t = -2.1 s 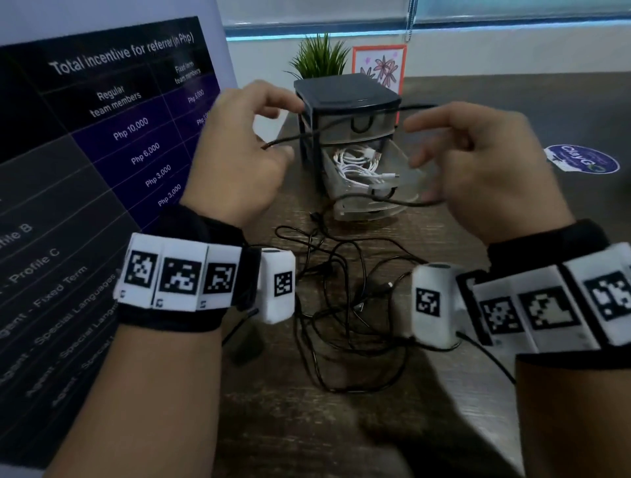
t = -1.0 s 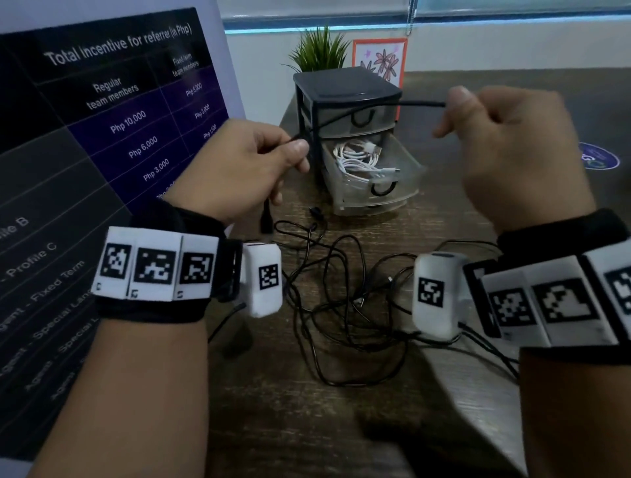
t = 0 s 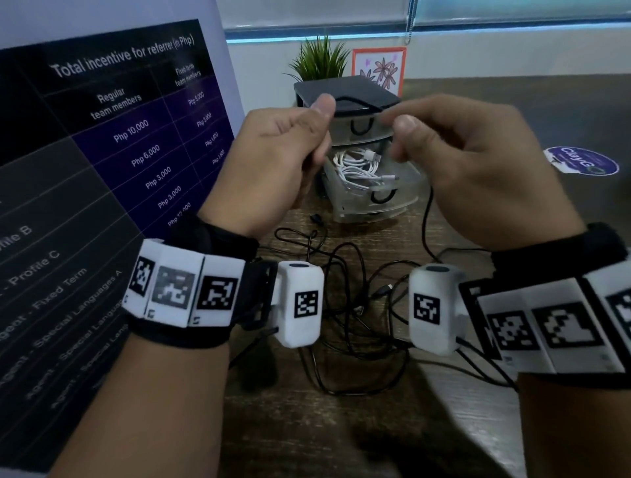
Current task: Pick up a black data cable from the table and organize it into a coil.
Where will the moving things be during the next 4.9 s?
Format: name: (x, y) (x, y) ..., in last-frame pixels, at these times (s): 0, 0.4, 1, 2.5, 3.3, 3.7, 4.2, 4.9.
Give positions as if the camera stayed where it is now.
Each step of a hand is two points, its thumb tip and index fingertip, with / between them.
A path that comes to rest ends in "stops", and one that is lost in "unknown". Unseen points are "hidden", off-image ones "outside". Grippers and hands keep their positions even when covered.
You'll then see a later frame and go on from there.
black data cable: (355, 102) (359, 122) (321, 130) (333, 140) (336, 148) (315, 146) (289, 103) (310, 154)
left hand: (328, 97)/(317, 165) (339, 117)/(359, 157) (336, 101)/(375, 122) (333, 72)/(361, 122) (333, 109)/(332, 198) (349, 103)/(333, 147) (318, 114)/(333, 127) (343, 94)/(323, 164)
right hand: (400, 116)/(383, 110) (380, 139)/(360, 113) (345, 157)/(342, 185) (358, 157)/(330, 171) (361, 132)/(353, 154) (359, 144)/(331, 144) (306, 209)/(320, 238) (364, 126)/(354, 150)

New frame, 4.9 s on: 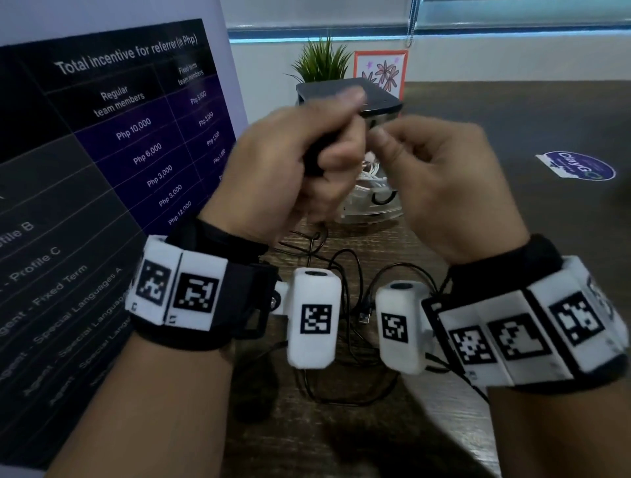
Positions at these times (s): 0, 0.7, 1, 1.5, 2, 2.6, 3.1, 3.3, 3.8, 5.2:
black data cable: (315, 156) (328, 176) (320, 164) (311, 144) (307, 167) (360, 176) (351, 164) (345, 170) stops
left hand: (349, 97)/(329, 165) (346, 126)/(333, 217) (351, 94)/(314, 199) (330, 60)/(310, 167) (320, 51)/(310, 159) (359, 94)/(339, 146) (340, 129)/(350, 146) (331, 109)/(341, 145) (333, 106)/(333, 150) (331, 107)/(344, 152)
right hand: (368, 129)/(357, 152) (338, 170)/(338, 182) (351, 117)/(331, 124) (353, 98)/(315, 110) (353, 82)/(350, 32) (367, 80)/(368, 43) (392, 117)/(365, 107) (396, 118)/(376, 108) (387, 124)/(383, 124) (342, 180)/(350, 125)

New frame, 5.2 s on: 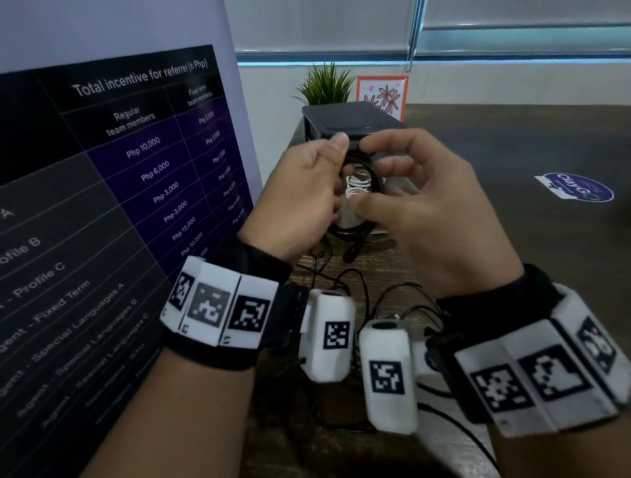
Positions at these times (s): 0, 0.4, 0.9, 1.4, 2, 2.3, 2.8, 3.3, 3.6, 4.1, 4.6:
black data cable: (357, 195) (337, 181) (346, 171) (348, 174) (347, 169) (358, 160) (355, 155) (363, 158) (382, 150) (365, 151) (372, 142)
left hand: (340, 133)/(353, 176) (318, 115)/(322, 160) (309, 118)/(327, 148) (312, 125)/(330, 152) (312, 126)/(330, 149) (317, 120)/(342, 143) (316, 117)/(339, 144) (328, 120)/(355, 139) (349, 191)/(356, 135) (351, 150)/(345, 131) (402, 156)/(360, 112)
right hand: (351, 203)/(360, 151) (370, 209)/(366, 202) (375, 183)/(374, 168) (358, 199)/(369, 166) (362, 181)/(373, 151) (385, 170)/(386, 151) (387, 164)/(385, 129) (395, 161)/(393, 136) (414, 154)/(412, 137) (396, 160)/(395, 143) (398, 161)/(406, 145)

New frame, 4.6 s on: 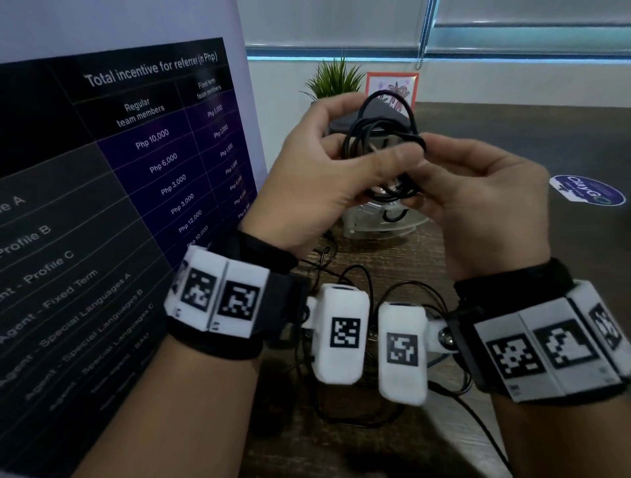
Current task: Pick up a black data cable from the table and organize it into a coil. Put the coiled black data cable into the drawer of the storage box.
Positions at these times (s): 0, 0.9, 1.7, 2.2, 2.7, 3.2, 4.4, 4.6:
black data cable: (383, 138) (372, 159) (440, 169) (375, 181) (370, 169) (373, 179) (385, 180) (379, 188)
left hand: (413, 152)/(372, 107) (373, 182)/(346, 125) (385, 241)/(396, 158) (373, 174)/(379, 172) (360, 146)/(378, 147) (368, 155)/(384, 149) (326, 153)/(348, 113) (327, 150)/(349, 115)
right hand: (408, 158)/(417, 142) (400, 155)/(409, 128) (469, 155)/(482, 136) (401, 167)/(408, 147) (404, 160)/(400, 133) (396, 170)/(392, 145) (395, 160)/(376, 154) (382, 167)/(374, 152)

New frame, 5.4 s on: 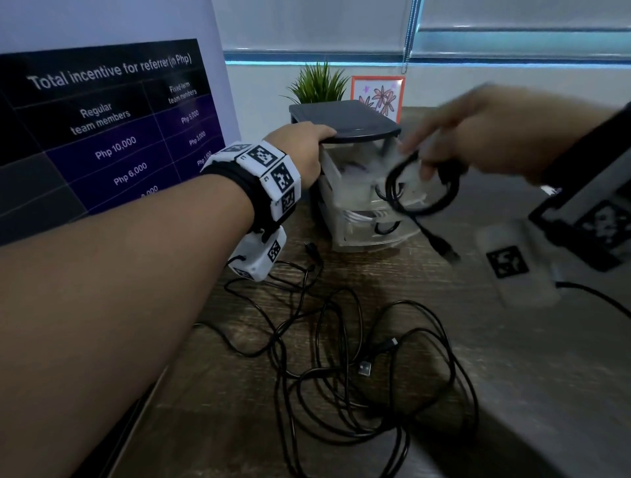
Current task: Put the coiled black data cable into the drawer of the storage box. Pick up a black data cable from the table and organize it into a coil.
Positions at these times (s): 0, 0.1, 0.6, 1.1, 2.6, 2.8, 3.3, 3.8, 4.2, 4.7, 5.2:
black data cable: (422, 185) (416, 133) (369, 160) (361, 160) (345, 168) stops
black data cable: (353, 373) (353, 373) (353, 373) (353, 373) (353, 373) (353, 373) (345, 328) (365, 211) (373, 202) (374, 202) (388, 198)
left hand: (304, 153)/(332, 121) (302, 155)/(333, 123) (302, 156)/(336, 125) (311, 149)/(328, 135) (284, 168)/(305, 161) (286, 233)/(292, 246) (346, 278)/(353, 251) (356, 234)/(323, 264) (295, 220)/(305, 220) (381, 202)/(378, 219) (341, 171)/(352, 194)
right hand: (426, 149)/(405, 159) (431, 96)/(421, 97) (382, 142)/(380, 135) (379, 155)/(379, 150) (384, 113)/(347, 132) (364, 239)/(357, 264) (346, 276)/(363, 297) (408, 183)/(401, 210) (462, 178)/(471, 214) (356, 201)/(352, 189) (443, 205)/(404, 180)

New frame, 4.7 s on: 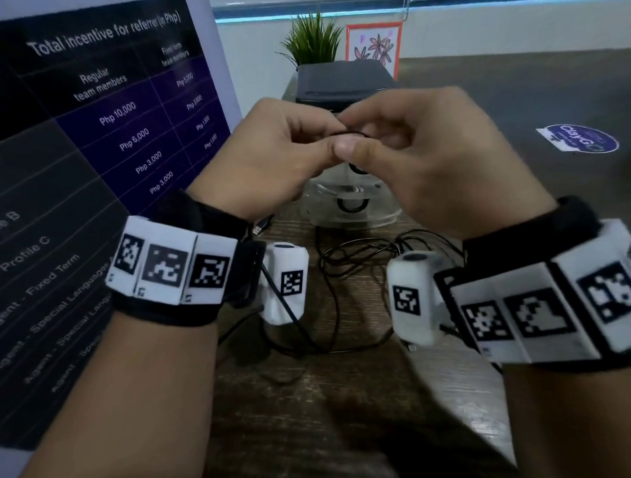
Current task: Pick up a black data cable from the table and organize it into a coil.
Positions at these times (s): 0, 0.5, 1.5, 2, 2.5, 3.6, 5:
black data cable: (350, 133) (366, 133) (354, 105) (375, 118) (360, 119) (286, 84) (296, 72)
left hand: (359, 135)/(357, 152) (323, 110)/(335, 132) (347, 124)/(338, 166) (324, 119)/(328, 154) (350, 139)/(340, 162) (280, 19)/(304, 65) (319, 14)/(331, 57)
right hand: (334, 133)/(332, 125) (419, 139)/(384, 118) (377, 112)/(362, 49) (444, 100)/(416, 81) (384, 88)/(376, 108) (324, 155)/(313, 182) (316, 157)/(322, 188)

